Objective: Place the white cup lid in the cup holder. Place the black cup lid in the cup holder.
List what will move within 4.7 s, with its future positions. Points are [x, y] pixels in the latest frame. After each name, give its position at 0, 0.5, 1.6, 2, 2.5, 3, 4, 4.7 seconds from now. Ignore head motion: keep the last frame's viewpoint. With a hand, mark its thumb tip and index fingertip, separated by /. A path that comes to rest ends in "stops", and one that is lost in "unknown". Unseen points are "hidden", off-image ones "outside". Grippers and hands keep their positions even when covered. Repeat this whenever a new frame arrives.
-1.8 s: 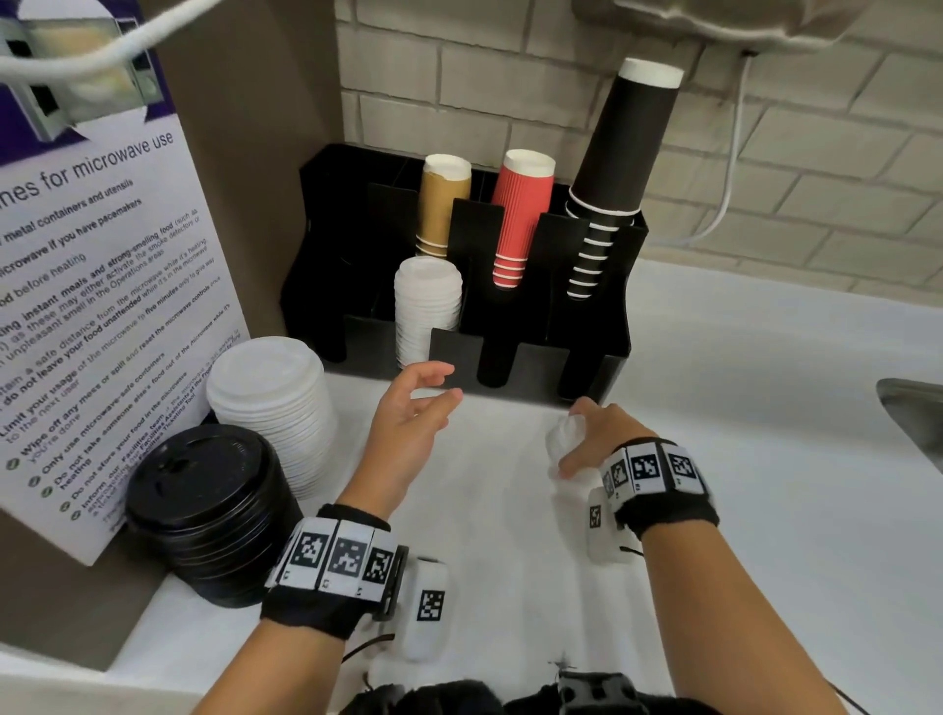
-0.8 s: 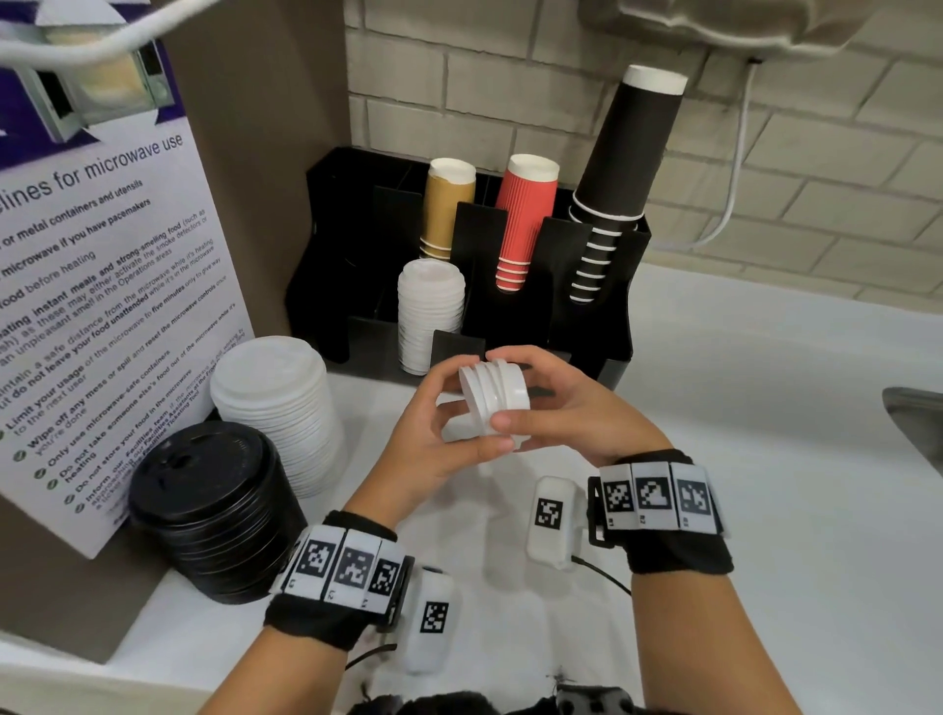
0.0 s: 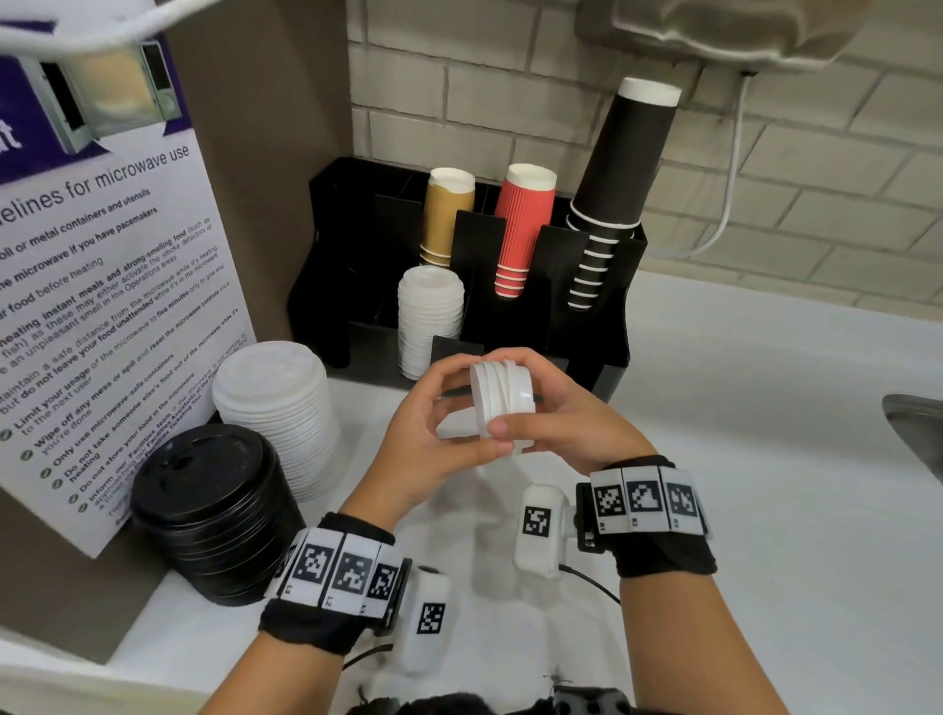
small bunch of white cup lids: [502, 401] [495, 402] [460, 256] [416, 274] [411, 271] [427, 267] stops
stack of black cup lids: [218, 512] [218, 512] [218, 512] [218, 512] [218, 512] [242, 511] [290, 510] [426, 418]
left hand: [510, 444]/[483, 360] [512, 444]/[484, 359] [447, 353]/[432, 326] [451, 387]/[446, 365] [459, 388]/[456, 365] [398, 384]/[389, 364] [287, 555]/[281, 469] [448, 418]/[424, 350]
right hand: [488, 431]/[479, 367] [491, 421]/[487, 368] [440, 272]/[458, 223] [418, 304]/[408, 249] [421, 310]/[410, 249] [375, 495]/[360, 465] [269, 603]/[242, 484] [415, 460]/[429, 375]

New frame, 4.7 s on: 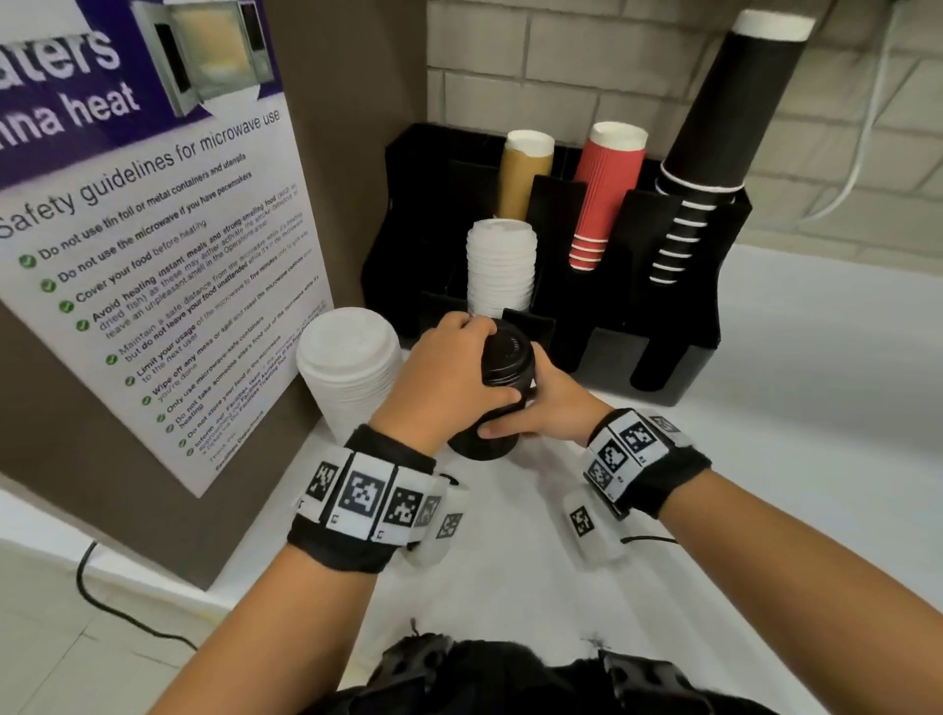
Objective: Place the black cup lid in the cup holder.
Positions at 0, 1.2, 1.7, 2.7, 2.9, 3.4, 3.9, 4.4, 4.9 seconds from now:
stack of black cup lids: [497, 391] [469, 369] stops
small bunch of black cup lids: hidden [486, 283] [502, 273] [569, 323] hidden hidden hidden hidden hidden
small bunch of black cup lids: hidden hidden hidden hidden hidden hidden [469, 345] [494, 287] [511, 311]
left hand: [519, 391]/[497, 321] [465, 289]/[427, 226] [529, 328]/[479, 215] [451, 296]/[447, 258] [451, 301]/[447, 265] [439, 300]/[436, 267] [429, 301]/[427, 269] [513, 345]/[458, 235] [524, 369]/[495, 257]
right hand: [483, 432]/[499, 348] [465, 316]/[455, 245] [505, 301]/[483, 222] [567, 340]/[581, 275] [560, 362]/[560, 300] [555, 289]/[549, 280] [446, 393]/[468, 326] [480, 294]/[492, 240] [521, 335]/[517, 256]

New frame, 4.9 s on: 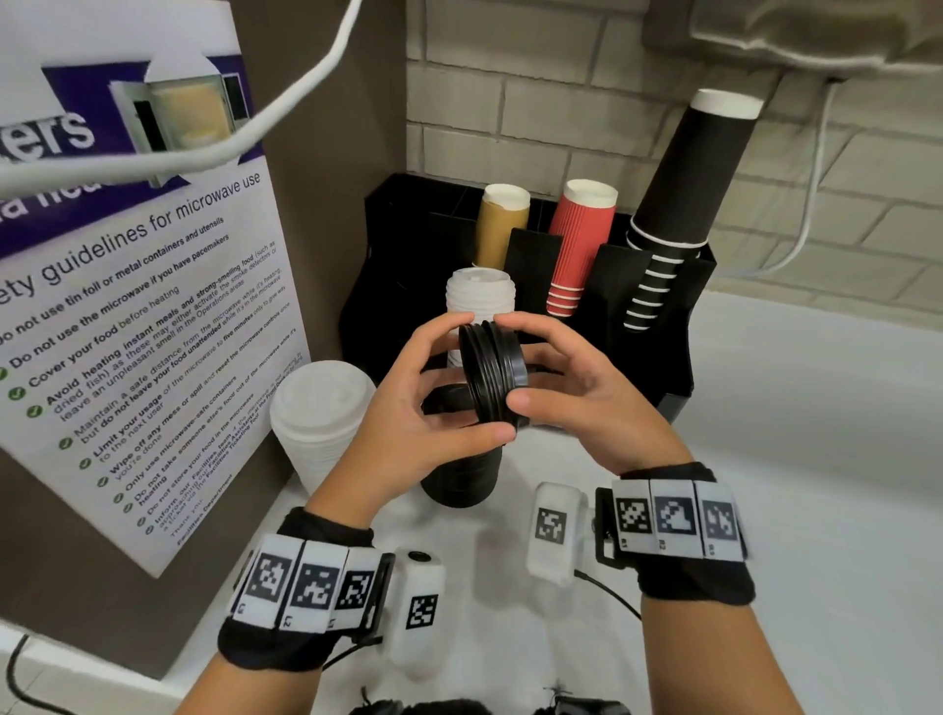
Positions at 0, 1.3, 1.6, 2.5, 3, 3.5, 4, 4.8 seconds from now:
small bunch of black cup lids: [494, 374] [545, 342] [541, 382] hidden hidden hidden hidden hidden
small bunch of black cup lids: hidden hidden hidden [452, 412] [462, 390] [480, 392] [487, 398] [573, 306]
left hand: [508, 436]/[477, 319] [444, 380]/[437, 336] [452, 385]/[448, 340] [427, 360]/[423, 325] [437, 372]/[428, 329] [501, 451]/[469, 332] [507, 457]/[475, 336] [460, 392]/[434, 320]
right hand: [504, 400]/[499, 319] [541, 379]/[538, 313] [544, 406]/[531, 336] [431, 460]/[451, 385] [443, 425]/[463, 364] [478, 416]/[471, 355] [489, 430]/[488, 341] [548, 340]/[575, 271]

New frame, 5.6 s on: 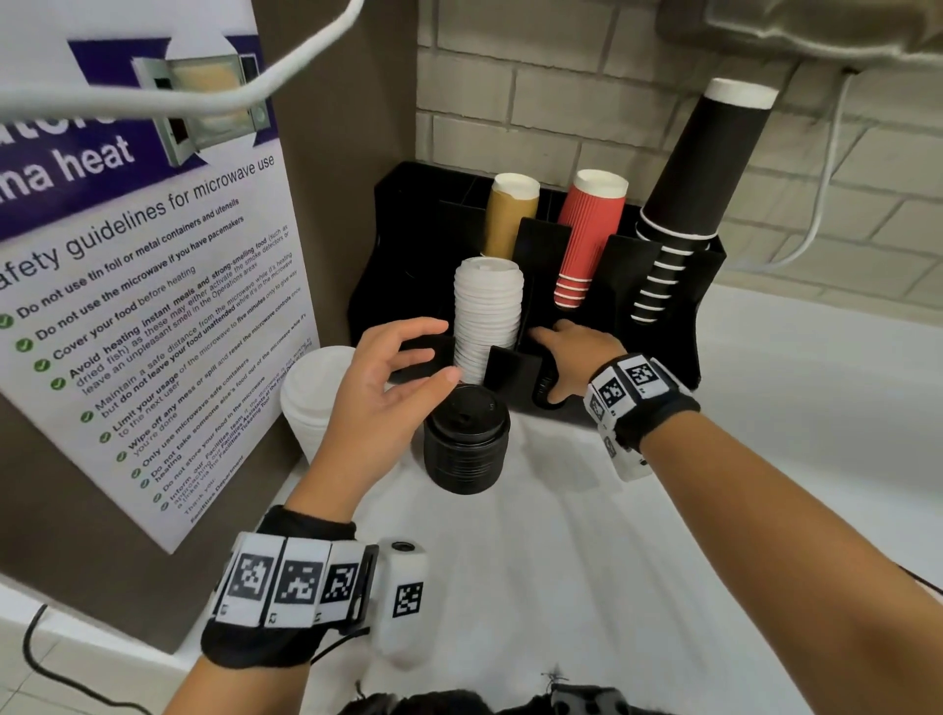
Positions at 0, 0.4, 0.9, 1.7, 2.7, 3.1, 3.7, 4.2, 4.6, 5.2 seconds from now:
small bunch of black cup lids: hidden [455, 412] [476, 368] [482, 369] [548, 352] [552, 366] [556, 348] [556, 348] hidden hidden
small bunch of black cup lids: hidden hidden hidden hidden hidden hidden [453, 421] [481, 371] [498, 379] [519, 367]
left hand: [455, 373]/[445, 325] [446, 367]/[438, 320] [463, 380]/[432, 314] [509, 431]/[470, 316] [451, 384]/[440, 340] [453, 381]/[445, 341] [447, 374]/[441, 341] [468, 388]/[440, 322] [511, 434]/[480, 328] [518, 424]/[481, 318]
right hand: [555, 397]/[533, 330] [436, 458]/[450, 395] [448, 399]/[468, 344] [474, 396]/[473, 324] [548, 383]/[531, 325] [544, 382]/[540, 309] [438, 467]/[444, 380] [460, 401]/[475, 341] [497, 399]/[494, 332] [512, 388]/[524, 315]

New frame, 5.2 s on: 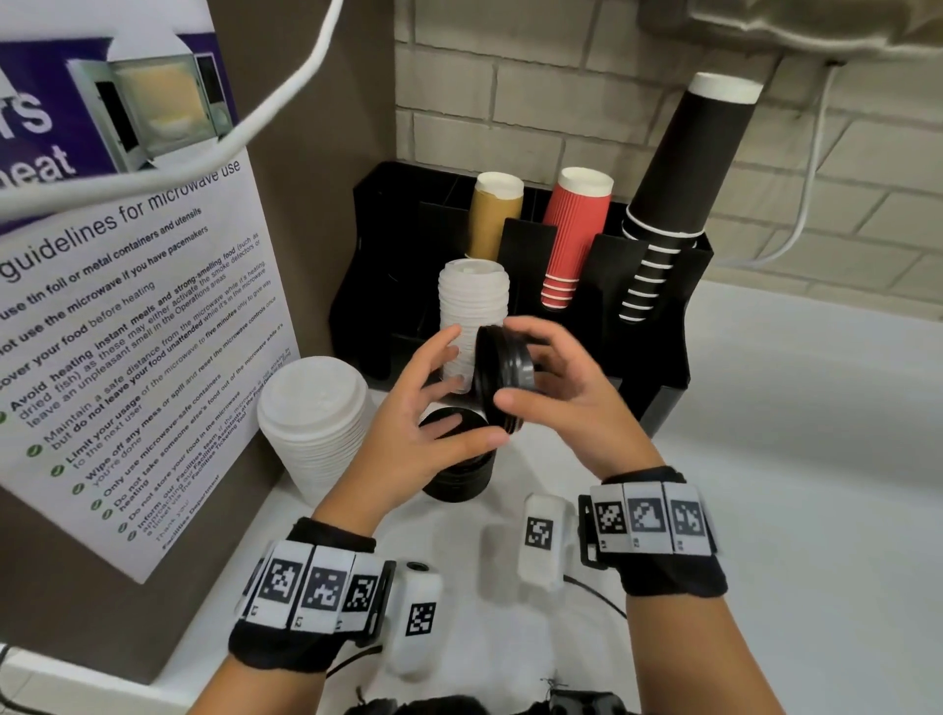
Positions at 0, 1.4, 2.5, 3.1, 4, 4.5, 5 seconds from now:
small bunch of black cup lids: [502, 377] [551, 338] [551, 338] [551, 338] hidden hidden hidden
small bunch of black cup lids: hidden hidden [490, 388] [481, 389] [549, 331] stops
left hand: [503, 436]/[463, 326] [440, 391]/[429, 349] [501, 434]/[460, 320] [506, 448]/[475, 332] [437, 381]/[433, 343] [439, 377]/[433, 339] [445, 379]/[441, 341]
right hand: [497, 398]/[509, 321] [448, 433]/[448, 382] [479, 407]/[484, 329] [483, 424]/[486, 342] [545, 369]/[547, 319] [489, 382]/[508, 352] [444, 503]/[419, 427]

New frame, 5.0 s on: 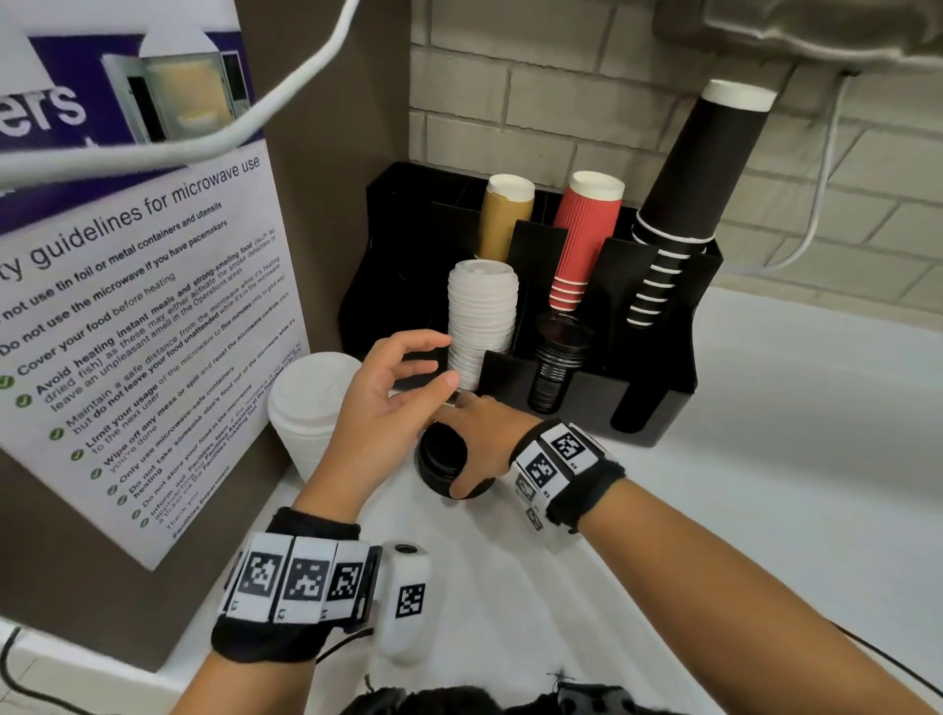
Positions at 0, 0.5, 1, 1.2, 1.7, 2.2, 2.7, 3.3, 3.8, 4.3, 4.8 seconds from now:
stack of black cup lids: [448, 460] [448, 460] [448, 460] [448, 460] [448, 460] [448, 460] [445, 466] [498, 409] [519, 419] [547, 374] [564, 313]
small bunch of black cup lids: [445, 444] [493, 373] [502, 375] [563, 305] [558, 326] [554, 330] [566, 332] [566, 332] [566, 332] hidden hidden
left hand: [455, 377]/[452, 340] [512, 433]/[473, 320] [511, 439]/[480, 319] [475, 391]/[458, 317] [460, 385]/[454, 344] [459, 385]/[457, 346] [461, 386]/[455, 344] [512, 465]/[477, 336] [530, 475]/[507, 349] [504, 435]/[476, 332] [481, 423]/[472, 368]
right hand: [449, 501]/[426, 425] [480, 409]/[479, 331] [487, 410]/[489, 333] [540, 326]/[562, 272] [543, 354]/[540, 307] [549, 373]/[557, 333] [439, 507]/[428, 416] [485, 434]/[479, 350] [504, 448]/[505, 347] [519, 394]/[542, 317] [550, 328]/[544, 280]

